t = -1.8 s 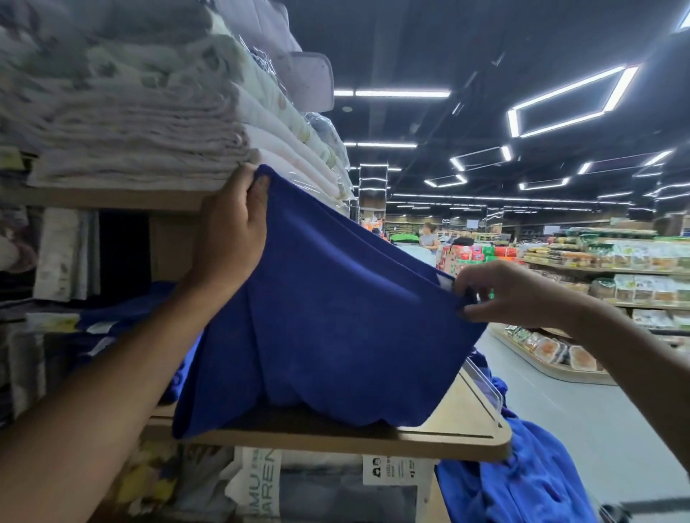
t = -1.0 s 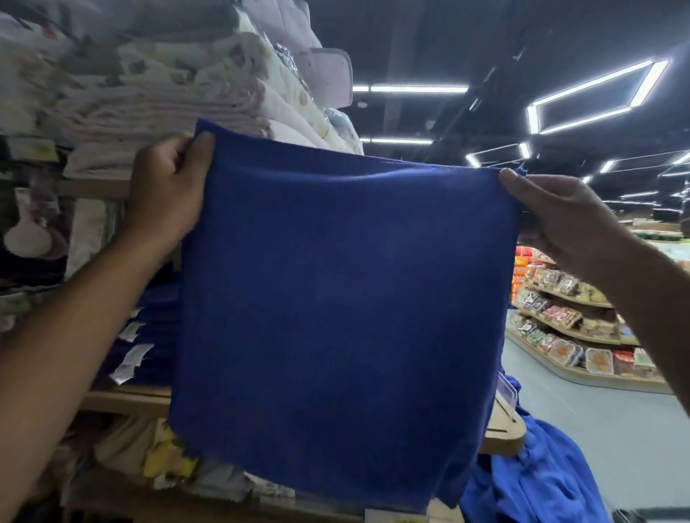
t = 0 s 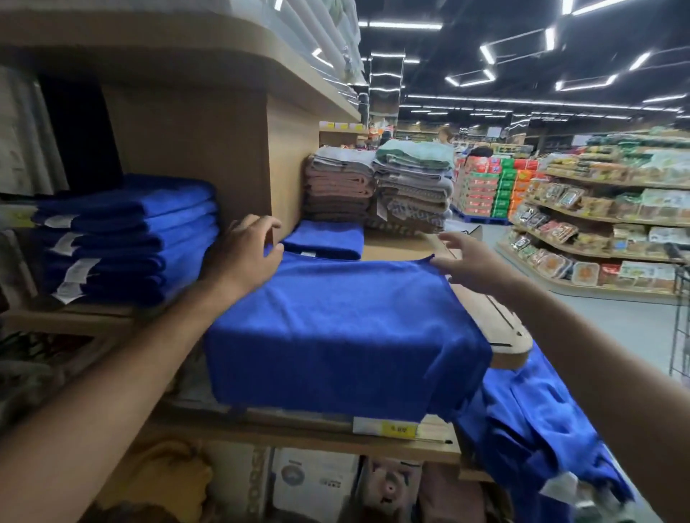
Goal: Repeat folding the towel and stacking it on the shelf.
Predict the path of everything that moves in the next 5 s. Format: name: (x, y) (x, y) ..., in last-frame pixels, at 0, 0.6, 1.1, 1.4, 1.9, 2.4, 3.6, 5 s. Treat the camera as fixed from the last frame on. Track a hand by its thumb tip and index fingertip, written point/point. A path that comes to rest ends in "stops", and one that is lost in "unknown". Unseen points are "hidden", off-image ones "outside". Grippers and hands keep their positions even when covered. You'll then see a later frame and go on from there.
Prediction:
blue towel: (345, 324) (345, 327) (345, 327) (345, 334) (343, 335) (346, 333) (351, 276) (361, 315)
left hand: (276, 244)/(278, 228) (231, 418)/(237, 404) (223, 400)/(222, 397) (212, 405)/(209, 396) (204, 411)/(205, 402) (228, 273)/(248, 265) (261, 161)/(263, 168) (303, 297)/(293, 274)
right hand: (433, 261)/(436, 239) (435, 433)/(452, 423) (456, 427)/(457, 428) (491, 434)/(495, 444) (477, 416)/(465, 411) (453, 286)/(450, 279) (438, 181)/(439, 186) (320, 306)/(337, 292)

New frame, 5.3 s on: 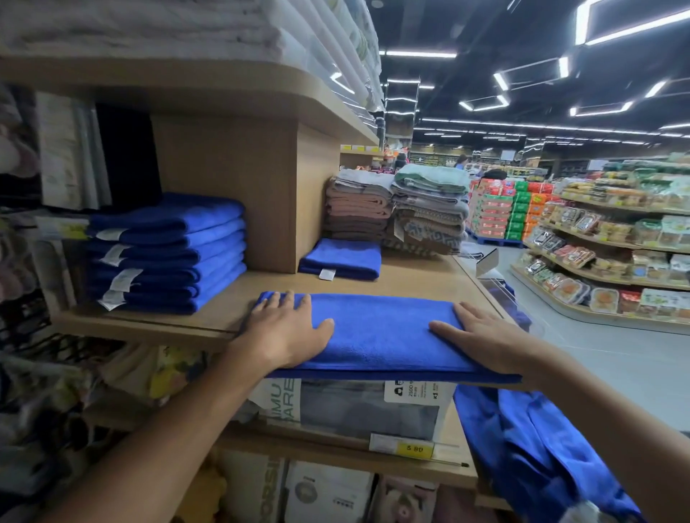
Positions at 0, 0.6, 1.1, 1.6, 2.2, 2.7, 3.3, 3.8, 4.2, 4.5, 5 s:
blue towel: (383, 334) (388, 319) (383, 318) (398, 302) (367, 317) (365, 318) (364, 326) (366, 301) (371, 260) (363, 227) (358, 211)
left hand: (329, 318)/(306, 291) (372, 304)/(362, 282) (374, 307)/(363, 285) (394, 308)/(382, 292) (304, 265)/(310, 262) (336, 267)/(339, 260) (350, 291)/(342, 277) (344, 282)/(316, 252) (336, 244)/(336, 242) (335, 200)/(336, 197) (328, 196)/(324, 189)
right hand: (431, 324)/(451, 303) (433, 305)/(454, 296) (445, 288)/(454, 296) (440, 228)/(439, 244) (328, 262)/(335, 258) (363, 268)/(368, 270) (360, 296)/(374, 283) (393, 263)/(412, 242) (407, 212)/(416, 196) (383, 263)/(382, 263) (379, 230)/(382, 237)

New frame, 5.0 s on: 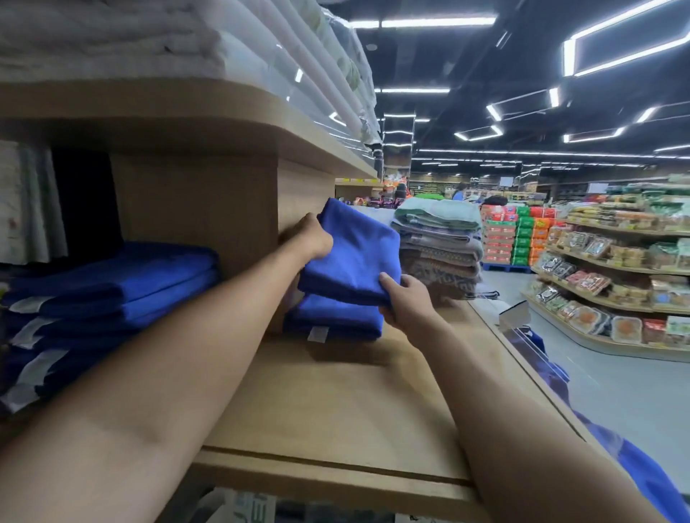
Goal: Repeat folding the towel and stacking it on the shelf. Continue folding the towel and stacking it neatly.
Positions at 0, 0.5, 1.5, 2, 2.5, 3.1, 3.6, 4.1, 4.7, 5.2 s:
blue towel: (354, 256) (352, 293) (341, 295) stops
blue towel: (641, 469) (641, 469) (641, 469) outside outside (430, 490) (445, 449) (426, 466) (472, 499) (457, 456)
left hand: (318, 238)/(314, 230) (321, 281)/(322, 277) (508, 452)/(481, 403) (507, 449)/(480, 397) outside/(633, 360) (366, 344)/(384, 336) (323, 380)/(333, 370) (303, 385)/(323, 378) (297, 396)/(306, 376) (348, 329)/(342, 340)
right hand: (380, 277)/(384, 287) (372, 302)/(379, 294) (612, 357)/(604, 361) (647, 457)/(646, 474) (633, 282)/(630, 285) (591, 430)/(572, 406) (421, 292)/(406, 250) outside (372, 517)/(300, 477) (414, 418)/(450, 451)

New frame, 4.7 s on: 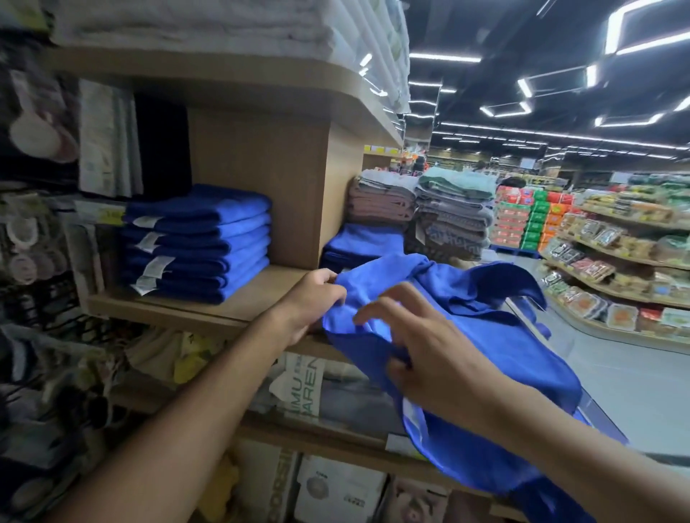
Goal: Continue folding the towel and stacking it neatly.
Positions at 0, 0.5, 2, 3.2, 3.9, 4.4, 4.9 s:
blue towel: (464, 350) (464, 341) (457, 332) (461, 339) (449, 307) (442, 300) (475, 323)
left hand: (343, 301)/(348, 292) (377, 266)/(371, 275) (411, 274)/(400, 286) (443, 274)/(412, 288) (423, 183)/(422, 175) (417, 125)/(405, 123) (438, 260)/(444, 248)
right hand: (401, 356)/(361, 325) (429, 313)/(452, 333) (426, 335)/(444, 340) (434, 340)/(430, 334) (436, 324)/(432, 325) (436, 321)/(437, 322) (435, 324)/(449, 319)

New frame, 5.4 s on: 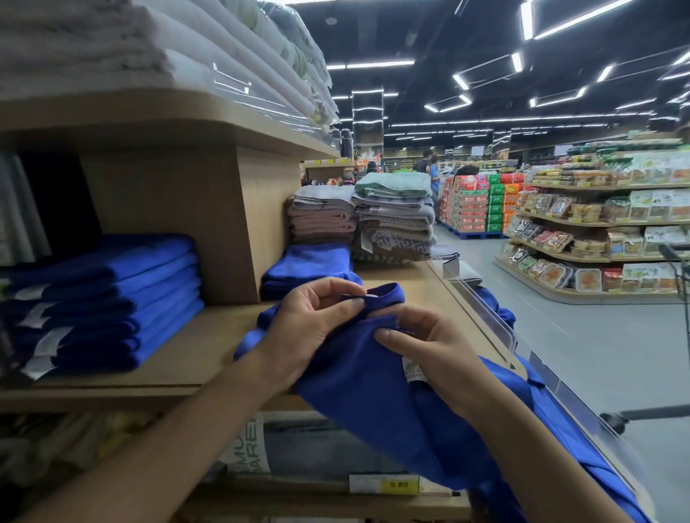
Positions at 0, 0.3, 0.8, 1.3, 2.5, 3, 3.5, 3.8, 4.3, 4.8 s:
blue towel: (372, 372) (374, 372) (368, 378) (368, 380) (327, 359) (330, 323) (253, 249) (255, 343) (322, 400) (333, 380)
left hand: (367, 304)/(366, 296) (358, 304)/(373, 298) (355, 315)/(365, 312) (363, 324)/(373, 326) (194, 313)/(200, 305) (173, 271)/(174, 261) outside outside (184, 277)/(182, 281) (246, 286)/(242, 290)
right hand: (379, 334)/(368, 325) (383, 327)/(371, 318) (371, 333)/(366, 325) (369, 337)/(377, 314) (412, 387)/(402, 362) (452, 286)/(439, 278) (459, 102)/(464, 132) (467, 103)/(444, 108) (426, 291)/(434, 305) (403, 294)/(412, 298)

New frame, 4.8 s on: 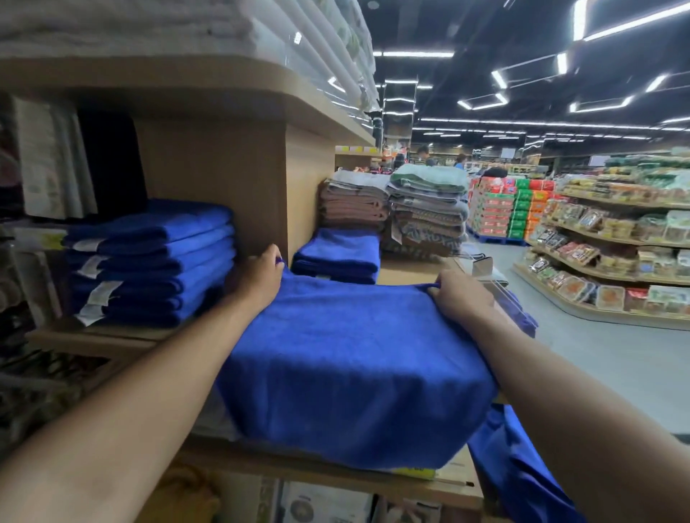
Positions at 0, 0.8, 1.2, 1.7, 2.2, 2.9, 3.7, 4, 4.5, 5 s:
blue towel: (356, 361) (352, 365) (351, 369) (352, 362) (353, 378) (355, 381) (354, 380) (353, 378) (354, 386) (347, 385)
left hand: (280, 261)/(276, 265) (207, 433)/(209, 427) (233, 399)/(228, 385) (228, 409)/(260, 408) (231, 435)/(252, 433) (214, 430)/(236, 415) (206, 410)/(216, 422) (226, 423)/(220, 412) (207, 437)/(207, 430) (196, 441)/(201, 417)
right hand: (433, 287)/(441, 291) (478, 412)/(484, 411) (443, 443)/(447, 451) (441, 446)/(444, 468) (440, 474)/(462, 488) (473, 488)/(467, 463) (490, 475)/(505, 505) (483, 471)/(490, 499) (494, 476)/(495, 495) (494, 491)/(488, 460)

